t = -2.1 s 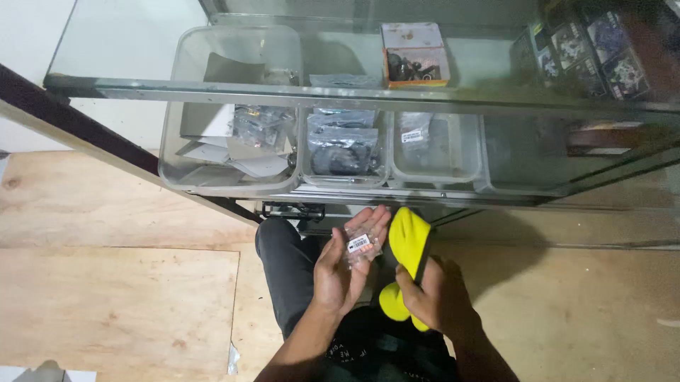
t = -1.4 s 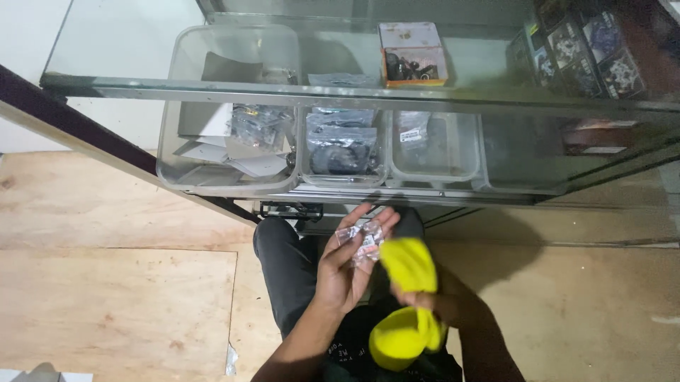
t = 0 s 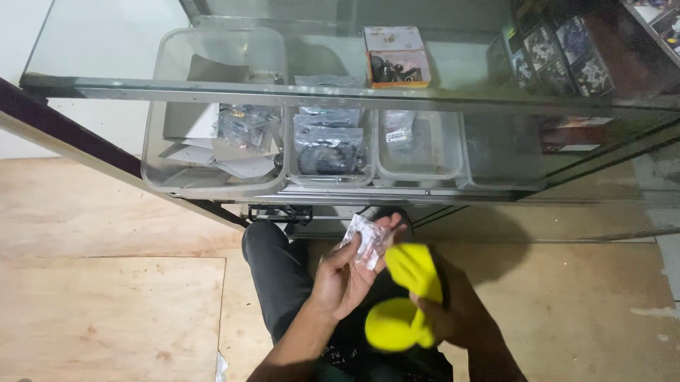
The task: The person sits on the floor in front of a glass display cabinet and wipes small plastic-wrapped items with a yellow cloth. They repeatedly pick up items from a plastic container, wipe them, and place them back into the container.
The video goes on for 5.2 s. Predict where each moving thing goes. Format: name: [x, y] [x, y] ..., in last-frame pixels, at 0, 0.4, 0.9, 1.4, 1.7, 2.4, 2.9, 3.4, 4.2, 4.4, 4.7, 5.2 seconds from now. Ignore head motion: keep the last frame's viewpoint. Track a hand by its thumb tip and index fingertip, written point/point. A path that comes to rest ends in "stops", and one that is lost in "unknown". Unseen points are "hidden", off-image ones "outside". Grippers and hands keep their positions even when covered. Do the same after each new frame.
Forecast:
yellow cloth with dark edge: [410, 292] [384, 282] [386, 263] [387, 276] [388, 256] [384, 251] [391, 263] [417, 253] [371, 284] [388, 294] [382, 269] [382, 265]
small clear packet with label: [365, 241] [363, 243] [360, 244] [367, 234] [366, 242] [364, 252] [362, 246] [367, 241] [374, 238] [371, 240] [376, 227] hidden
left hand: [357, 236]/[387, 221] [357, 232]/[388, 217] [374, 263]/[383, 218] [370, 270]/[392, 227] [372, 261]/[387, 224] [354, 239]/[376, 239] [348, 234]/[384, 222] [350, 230]/[381, 217] [351, 226]/[387, 213] [350, 226]/[388, 215] [355, 227]/[397, 217] [350, 220]/[407, 220]
right hand: [417, 302]/[405, 258] [390, 297]/[387, 293] [393, 282]/[394, 278] [391, 288]/[389, 280] [392, 275]/[401, 274] [386, 268]/[387, 250] [396, 285]/[397, 278] [415, 280]/[412, 261] [380, 307]/[383, 294] [404, 318]/[406, 315] [379, 296]/[388, 286] [379, 286]/[385, 281]

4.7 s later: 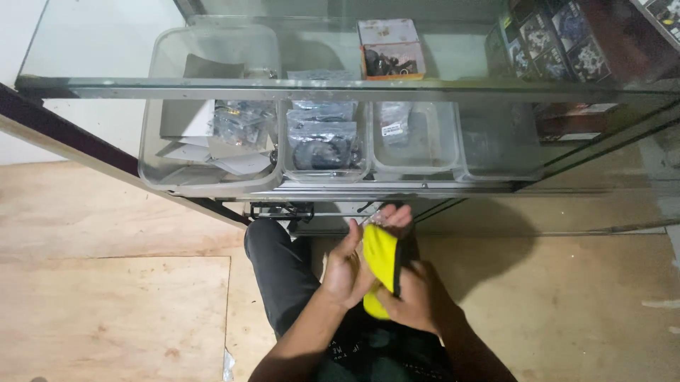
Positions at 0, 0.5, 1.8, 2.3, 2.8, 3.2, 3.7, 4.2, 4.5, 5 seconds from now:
yellow cloth with dark edge: [381, 263] [381, 259] [398, 263] [403, 258] [392, 271] [396, 272] [383, 270] [370, 278] [393, 286] [378, 282]
small clear packet with label: [372, 221] hidden [370, 243] [372, 244] [367, 236] [367, 237] [367, 232] [367, 230] [361, 234] [356, 240]
left hand: [351, 221]/[393, 210] [346, 214]/[403, 213] [348, 213]/[390, 225] [345, 214]/[388, 225] [343, 209]/[395, 217] [364, 225]/[394, 214] [362, 223]/[386, 208] [361, 237]/[383, 203] [358, 240]/[379, 201] [335, 216]/[376, 197]
right hand: [379, 290]/[387, 280] [377, 280]/[384, 274] [394, 275]/[403, 254] [395, 267]/[397, 274] [391, 286]/[383, 262] [394, 285]/[389, 278] [380, 294]/[383, 290] [372, 306]/[374, 297] [393, 305]/[390, 298] [377, 312]/[383, 303]

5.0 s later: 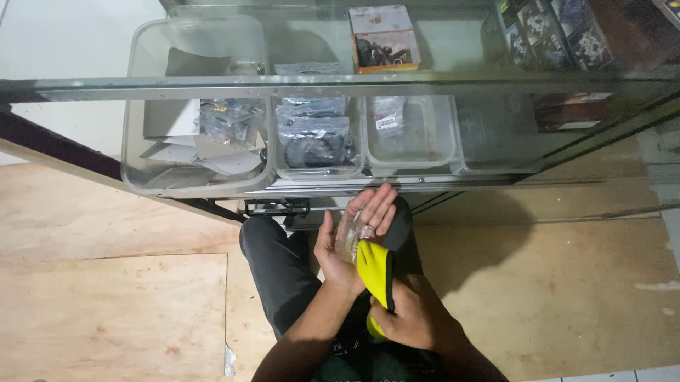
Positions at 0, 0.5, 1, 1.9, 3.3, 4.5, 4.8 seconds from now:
yellow cloth with dark edge: [375, 276] [370, 283] [368, 283] [370, 287] [397, 251] [456, 244] [471, 234]
small clear packet with label: [351, 236] [351, 238] [351, 237] [352, 242] [373, 218] [426, 249] [422, 196]
left hand: [328, 212]/[370, 192] [318, 209]/[367, 195] [319, 209]/[364, 198] [320, 211]/[368, 212] [369, 226]/[386, 211] [423, 256]/[445, 247] [439, 252]/[450, 244]
right hand: [375, 307]/[381, 298] [380, 312]/[377, 298] [382, 306]/[379, 287] [378, 315]/[378, 301] [397, 277]/[400, 271] [428, 261]/[440, 241] [447, 252]/[461, 243]

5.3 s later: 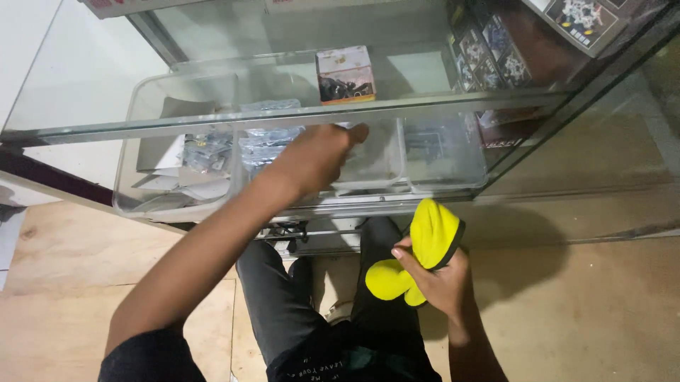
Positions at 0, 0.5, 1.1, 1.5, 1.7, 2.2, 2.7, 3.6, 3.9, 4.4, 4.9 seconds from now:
yellow cloth with dark edge: [428, 244] [397, 209] [391, 208] [391, 210] [389, 210] [388, 244] [355, 266] [367, 263] [366, 265] [320, 260] [334, 267]
small clear packet with label: [348, 129] hidden hidden hidden hidden [331, 136] stops
left hand: [334, 160]/[356, 141] [339, 153]/[345, 150] [343, 126]/[350, 119] [342, 137]/[349, 122] [341, 140]/[348, 133] [234, 206]/[235, 168] [226, 131]/[231, 110] [213, 126]/[218, 122] [198, 157]/[197, 153] [282, 242]/[286, 229] [279, 239]/[305, 221]
right hand: [399, 254]/[405, 246] [377, 214]/[381, 192] [379, 216]/[380, 202] [378, 218]/[380, 206] [375, 216]/[378, 205] [367, 252]/[366, 226] [337, 279]/[339, 263] [349, 275]/[352, 261] [351, 278]/[347, 261] [307, 276]/[308, 256] [336, 290]/[340, 277]

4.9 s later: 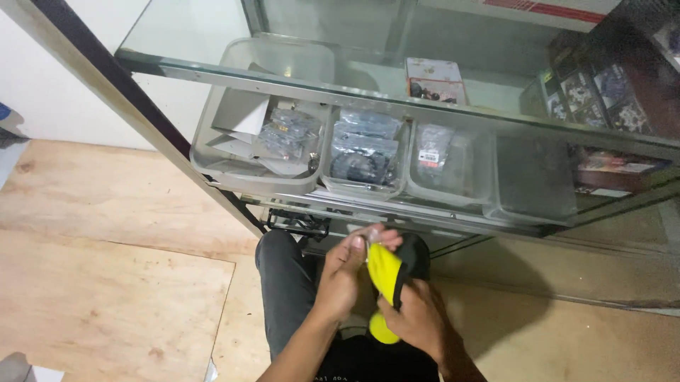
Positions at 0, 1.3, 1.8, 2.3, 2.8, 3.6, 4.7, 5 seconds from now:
yellow cloth with dark edge: [385, 278] [382, 286] [391, 292] [385, 316] [390, 264] [389, 289] [383, 266] [379, 271]
small clear packet with label: [370, 240] hidden [363, 258] [367, 253] [371, 258] [370, 257] [367, 265] [368, 264]
left hand: [360, 239]/[383, 226] [342, 236]/[395, 233] [332, 232]/[382, 238] [326, 225]/[387, 237] [348, 236]/[395, 238] [348, 230]/[399, 236] [345, 244]/[399, 249] [337, 236]/[399, 241]
right hand: [385, 302]/[388, 290] [378, 297]/[379, 289] [386, 299]/[389, 295] [390, 336]/[381, 322] [382, 284]/[398, 246] [390, 306]/[391, 299] [378, 291]/[385, 277] [376, 300]/[387, 276]

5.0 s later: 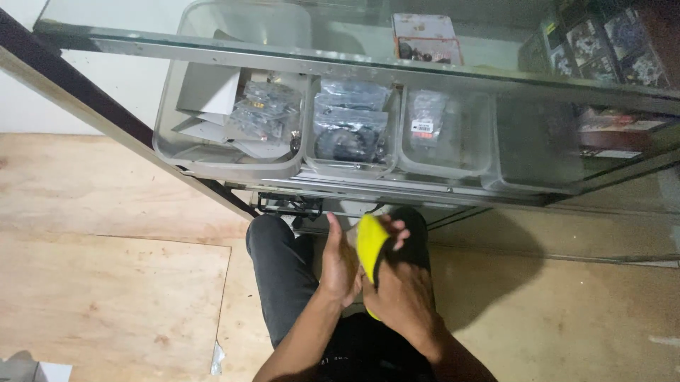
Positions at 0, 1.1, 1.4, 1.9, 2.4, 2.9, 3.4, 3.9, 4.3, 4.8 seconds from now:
yellow cloth with dark edge: [372, 247] [398, 254] [361, 276] [376, 248] [359, 274] [394, 260] [408, 259] [372, 257] [370, 249] [389, 293]
small clear packet with label: [358, 244] [362, 241] [359, 230] [354, 242] [368, 235] [360, 242] [370, 245] stops
left hand: [323, 216]/[390, 216] [328, 215]/[382, 217] [321, 208]/[375, 208] [328, 215]/[380, 216] [330, 212]/[391, 222] [328, 215]/[375, 216] [359, 235]/[382, 221] [345, 224]/[376, 217] [344, 225]/[375, 216] [339, 214]/[389, 217]
right hand: [370, 278]/[380, 252] [384, 285]/[393, 275] [366, 305]/[364, 296] [375, 274]/[385, 269] [360, 295]/[362, 291] [387, 278]/[386, 245] [390, 259]/[398, 241] [372, 279]/[375, 267] [369, 281]/[376, 274] [379, 304]/[371, 297]

